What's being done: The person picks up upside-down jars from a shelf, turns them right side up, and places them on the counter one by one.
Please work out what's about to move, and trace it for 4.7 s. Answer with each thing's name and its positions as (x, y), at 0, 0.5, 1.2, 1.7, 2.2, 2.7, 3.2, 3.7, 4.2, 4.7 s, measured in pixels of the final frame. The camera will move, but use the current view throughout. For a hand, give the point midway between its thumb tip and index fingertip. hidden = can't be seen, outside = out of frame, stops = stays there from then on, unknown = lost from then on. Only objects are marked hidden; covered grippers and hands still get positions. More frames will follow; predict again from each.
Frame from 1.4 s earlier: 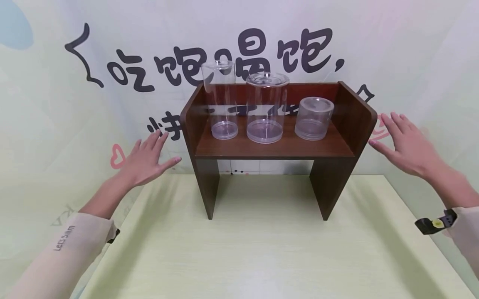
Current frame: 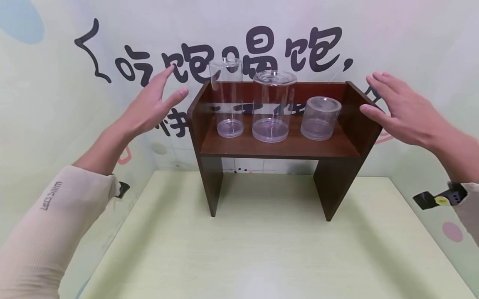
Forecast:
tall narrow clear jar: (228, 98) (228, 98) (228, 98) (228, 98) (229, 98) (228, 98) (225, 96) (223, 98) (230, 110) (243, 135)
left hand: (173, 77) (194, 68) (215, 61) (224, 61) (228, 66) (225, 65) (217, 62) (210, 61) (208, 75) (214, 103)
right hand: (359, 92) (346, 98) (343, 101) stops

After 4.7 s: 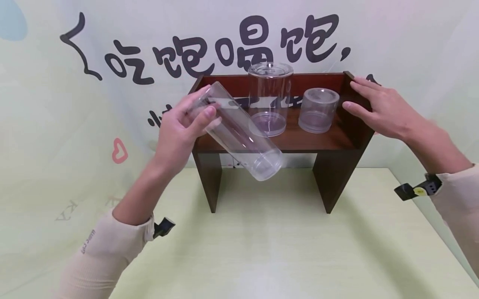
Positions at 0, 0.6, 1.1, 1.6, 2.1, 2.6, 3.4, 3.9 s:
tall narrow clear jar: (238, 131) (248, 154) (254, 163) (262, 167) (273, 176) (274, 185) (290, 192) (303, 197)
left hand: (207, 98) (207, 123) (209, 138) (213, 148) (222, 162) (231, 175) (228, 181) (221, 162)
right hand: (341, 92) (345, 92) (346, 114) (317, 163) (298, 175) (298, 185) (310, 188) (316, 190)

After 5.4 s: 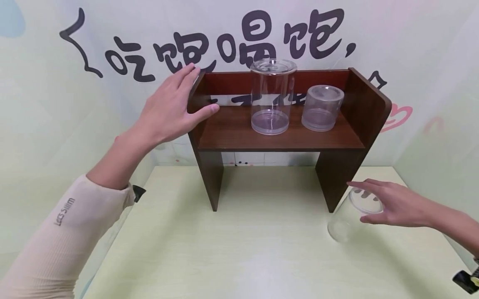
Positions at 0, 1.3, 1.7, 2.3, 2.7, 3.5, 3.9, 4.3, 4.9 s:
left hand: (201, 87) (206, 94) (207, 95) unknown
right hand: (346, 201) (352, 199) (344, 181) (317, 119) (300, 90) (270, 69) (262, 70) (262, 74) (270, 78)

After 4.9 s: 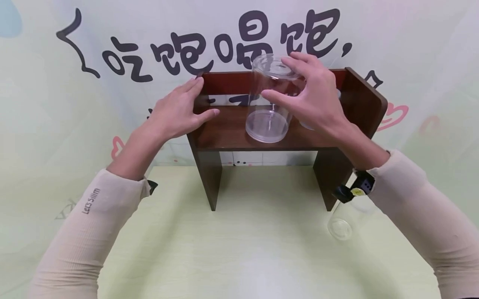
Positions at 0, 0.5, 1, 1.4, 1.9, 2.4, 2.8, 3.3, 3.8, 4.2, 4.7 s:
large wide clear jar: (273, 99) (285, 108) (297, 126) (297, 141) (292, 149) (281, 155) (274, 161) (262, 171) (252, 181) (240, 191) (228, 201)
left hand: (204, 95) (203, 91) (201, 89) (195, 88) (223, 135) (238, 161) (239, 171) (229, 181) (218, 184) (211, 192) (206, 196)
right hand: (267, 78) (287, 88) (305, 103) (310, 121) (309, 131) (302, 137) (294, 145) (284, 160) (285, 163) (304, 139) (334, 101)

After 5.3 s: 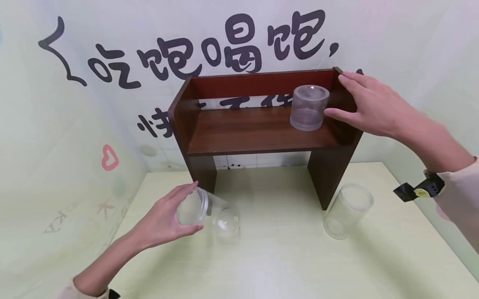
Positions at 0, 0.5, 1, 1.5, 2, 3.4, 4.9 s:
large wide clear jar: (210, 214) (206, 217) (202, 220) (200, 222) (198, 226) stops
left hand: (195, 203) (195, 205) (194, 209) (194, 210) (205, 201) (255, 115) unknown

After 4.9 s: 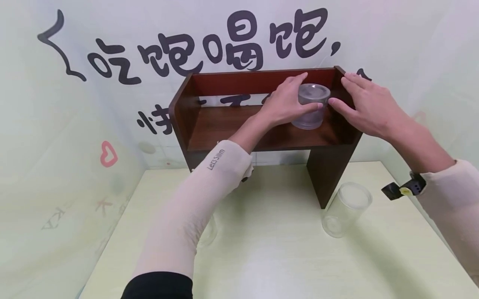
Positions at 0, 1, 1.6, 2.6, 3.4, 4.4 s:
short clear jar: hidden (306, 107) (295, 108) (288, 132) (281, 169) (278, 180)
right hand: (329, 88) (329, 88) (329, 88) (330, 88) (321, 114) (286, 189)

